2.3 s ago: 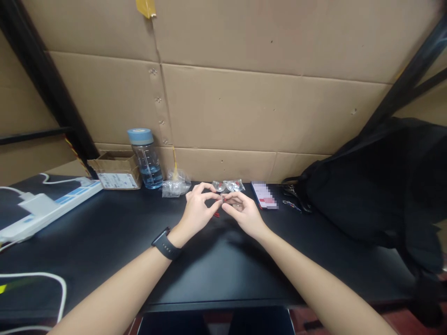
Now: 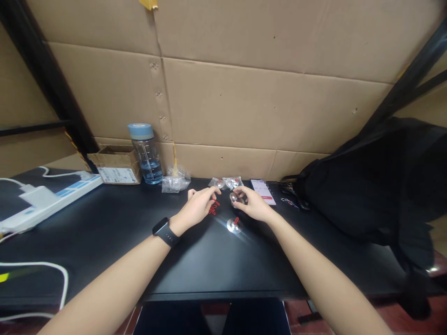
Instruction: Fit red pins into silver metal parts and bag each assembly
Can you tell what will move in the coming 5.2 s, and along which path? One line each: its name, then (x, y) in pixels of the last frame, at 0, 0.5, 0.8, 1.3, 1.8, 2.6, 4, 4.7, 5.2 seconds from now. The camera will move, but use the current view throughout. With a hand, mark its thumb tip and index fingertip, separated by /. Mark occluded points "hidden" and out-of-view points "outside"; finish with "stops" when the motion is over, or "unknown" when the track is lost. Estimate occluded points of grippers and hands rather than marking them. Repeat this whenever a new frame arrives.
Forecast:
silver metal disc: (233, 225) (233, 225) (233, 225) (233, 225) (233, 225) (233, 225) (231, 199) (229, 197) (233, 195)
silver metal disc: (236, 197) (228, 194) (227, 192) (224, 195) (222, 195) (225, 197) (226, 199) (227, 197) (231, 195)
red pin: (237, 221) (237, 221) (237, 221) (237, 221) (237, 221) (237, 221) (235, 199) stops
red pin: (217, 195) (220, 194) (223, 195) (221, 197) (220, 198) (225, 197) (222, 198) (224, 197) (226, 196)
left hand: (212, 200)/(220, 196) (216, 195)/(220, 190) (220, 194)/(221, 188) (220, 196)/(221, 187) (217, 198)/(219, 192) (220, 195)/(217, 193) (224, 196)/(223, 200) (225, 200)/(225, 202) (167, 191)/(175, 176)
right hand: (235, 204)/(233, 192) (227, 203)/(229, 190) (228, 201)/(230, 190) (225, 205)/(228, 190) (223, 206)/(226, 193) (227, 198)/(225, 199) (234, 199)/(234, 201) (227, 211)/(227, 191) (231, 206)/(231, 190)

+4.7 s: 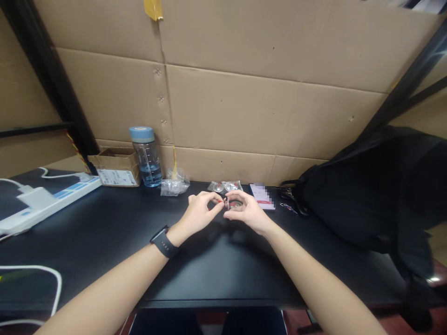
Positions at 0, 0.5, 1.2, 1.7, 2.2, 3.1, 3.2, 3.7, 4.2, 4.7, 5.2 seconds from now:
silver metal disc: (228, 202) (232, 200) (233, 198) (235, 198) (243, 189) (242, 209) (241, 209) (243, 229) (242, 239) (237, 235) hidden
silver metal disc: (226, 202) (230, 199) (231, 198) (233, 198) (241, 189) (240, 209) (240, 209) (241, 229) (240, 240) (236, 237) hidden
red pin: (233, 203) (235, 201) (238, 200) (240, 200) (248, 189) (248, 209) (247, 209) (247, 222) (246, 235) (239, 231) hidden
red pin: (223, 201) (225, 201) (227, 200) (228, 199) (237, 189) hidden hidden hidden hidden hidden hidden
small clear plastic bag: hidden (170, 189) (168, 185) (166, 183) (213, 208) (245, 250) (244, 246) (230, 229) (232, 227) (230, 225) (232, 230)
left hand: (224, 204)/(224, 207) (166, 194)/(174, 179) (183, 193)/(173, 173) (163, 178)/(165, 173) (213, 197)/(206, 191) (242, 276)/(251, 260) (240, 269)/(247, 260) (223, 258)/(234, 246) (226, 257)/(239, 247) (227, 261)/(239, 250) (224, 260)/(237, 249)
right hand: (226, 216)/(226, 196) (229, 211)/(230, 194) (231, 209)/(232, 192) (233, 207)/(233, 191) (239, 197)/(246, 183) (240, 222)/(240, 209) (241, 221)/(240, 209) (243, 239)/(245, 227) (247, 257)/(249, 238) (245, 245)/(243, 233) (232, 226)/(234, 216)

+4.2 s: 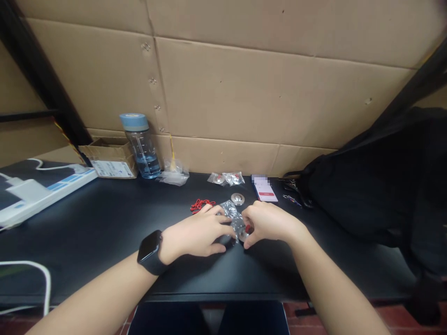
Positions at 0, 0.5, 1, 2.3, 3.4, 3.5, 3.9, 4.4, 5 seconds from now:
silver metal disc: (242, 233) (237, 229) hidden (231, 211) (230, 216) (230, 215) (230, 208) (228, 208) (208, 174)
silver metal disc: (241, 233) (237, 229) hidden (230, 211) (230, 216) (230, 215) (229, 208) (227, 207) (207, 174)
small clear plastic bag: (233, 220) (231, 218) (233, 223) (229, 210) (229, 215) (230, 214) (230, 207) (228, 208) (209, 174)
left hand: (226, 251)/(239, 240) (227, 255)/(240, 243) (224, 254)/(237, 243) (218, 214)/(217, 217) (223, 222)/(228, 216) (221, 216)/(227, 213) (220, 208)/(226, 201) (221, 207)/(224, 197) (202, 171)/(201, 161)
right hand: (247, 250)/(251, 231) (246, 238)/(244, 225) (232, 218)/(234, 208) (240, 217)/(240, 215) (236, 229)/(231, 214) (234, 223)/(230, 214) (236, 210)/(232, 204) (233, 212)/(234, 209) (248, 193)/(246, 185)

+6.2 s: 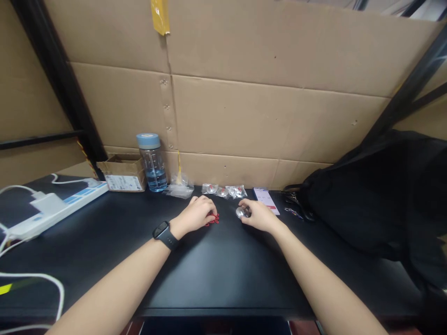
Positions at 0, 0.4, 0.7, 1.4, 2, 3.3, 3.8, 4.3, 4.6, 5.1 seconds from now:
silver metal disc: (242, 211) (241, 211) (236, 204) (231, 205) (230, 203) (228, 206) (230, 217) (237, 233) stops
red pin: hidden (219, 215) (224, 207) (228, 205) (228, 205) (229, 206) (235, 217) (240, 228) stops
left hand: (215, 217)/(215, 217) (220, 212)/(217, 215) (224, 207)/(224, 204) (227, 204)/(228, 205) (226, 203)/(228, 205) (225, 202)/(228, 199) (224, 209)/(226, 196) (217, 220)/(219, 221) (217, 219)/(216, 223) (217, 206)/(216, 211)
right hand: (243, 218)/(239, 208) (243, 216)/(240, 207) (236, 212)/(236, 199) (230, 215)/(234, 196) (229, 216)/(235, 198) (233, 210)/(232, 214) (238, 213)/(238, 216) (240, 223)/(240, 226) (244, 219)/(238, 211) (241, 215)/(238, 212)

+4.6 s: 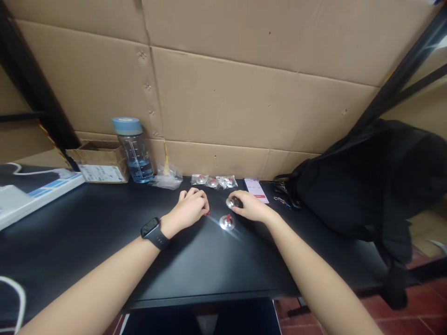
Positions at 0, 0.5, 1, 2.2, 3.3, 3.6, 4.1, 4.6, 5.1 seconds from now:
silver metal disc: (232, 202) (231, 201) (225, 194) (218, 193) (219, 194) (222, 196) (223, 199) (219, 208) (219, 209)
red pin: hidden (208, 200) (212, 197) (216, 195) (217, 195) (222, 198) (222, 202) (222, 206) (219, 207)
left hand: (207, 209)/(206, 213) (206, 197)/(206, 201) (209, 198)/(210, 199) (214, 194)/(216, 194) (214, 194)/(215, 195) (218, 197)/(219, 198) (218, 197)/(220, 191) (209, 201)/(214, 194) (205, 203)/(204, 206)
right hand: (234, 208)/(228, 201) (231, 205)/(228, 202) (227, 199)/(225, 191) (220, 204)/(224, 193) (223, 198)/(230, 191) (222, 200)/(228, 190) (223, 201)/(226, 190) (228, 203)/(220, 193) (229, 202)/(223, 193)

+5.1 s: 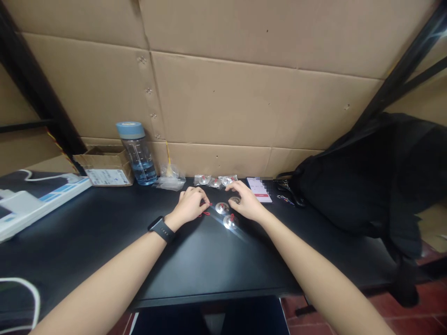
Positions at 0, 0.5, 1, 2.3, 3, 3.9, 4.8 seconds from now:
silver metal disc: (230, 221) (230, 221) (230, 221) (233, 220) (225, 199) (225, 196) (238, 184)
red pin: (232, 218) (232, 218) (232, 218) (235, 216) (229, 199) (230, 197) (243, 185)
silver metal disc: (221, 208) (221, 208) (221, 208) (220, 210) (221, 198) (224, 196) (235, 184)
red pin: (222, 207) (222, 207) (222, 207) hidden (218, 197) (219, 197) (231, 186)
left hand: (208, 204)/(208, 206) (209, 195)/(209, 196) (211, 195)/(211, 197) (221, 207)/(219, 212) (217, 195)/(217, 199) (187, 186)/(186, 184) (189, 177)/(190, 177)
right hand: (232, 201)/(226, 193) (236, 206)/(233, 200) (236, 206)/(234, 199) (237, 216)/(236, 220) (226, 197)/(227, 201) (221, 204)/(222, 189) (234, 193)/(233, 179)

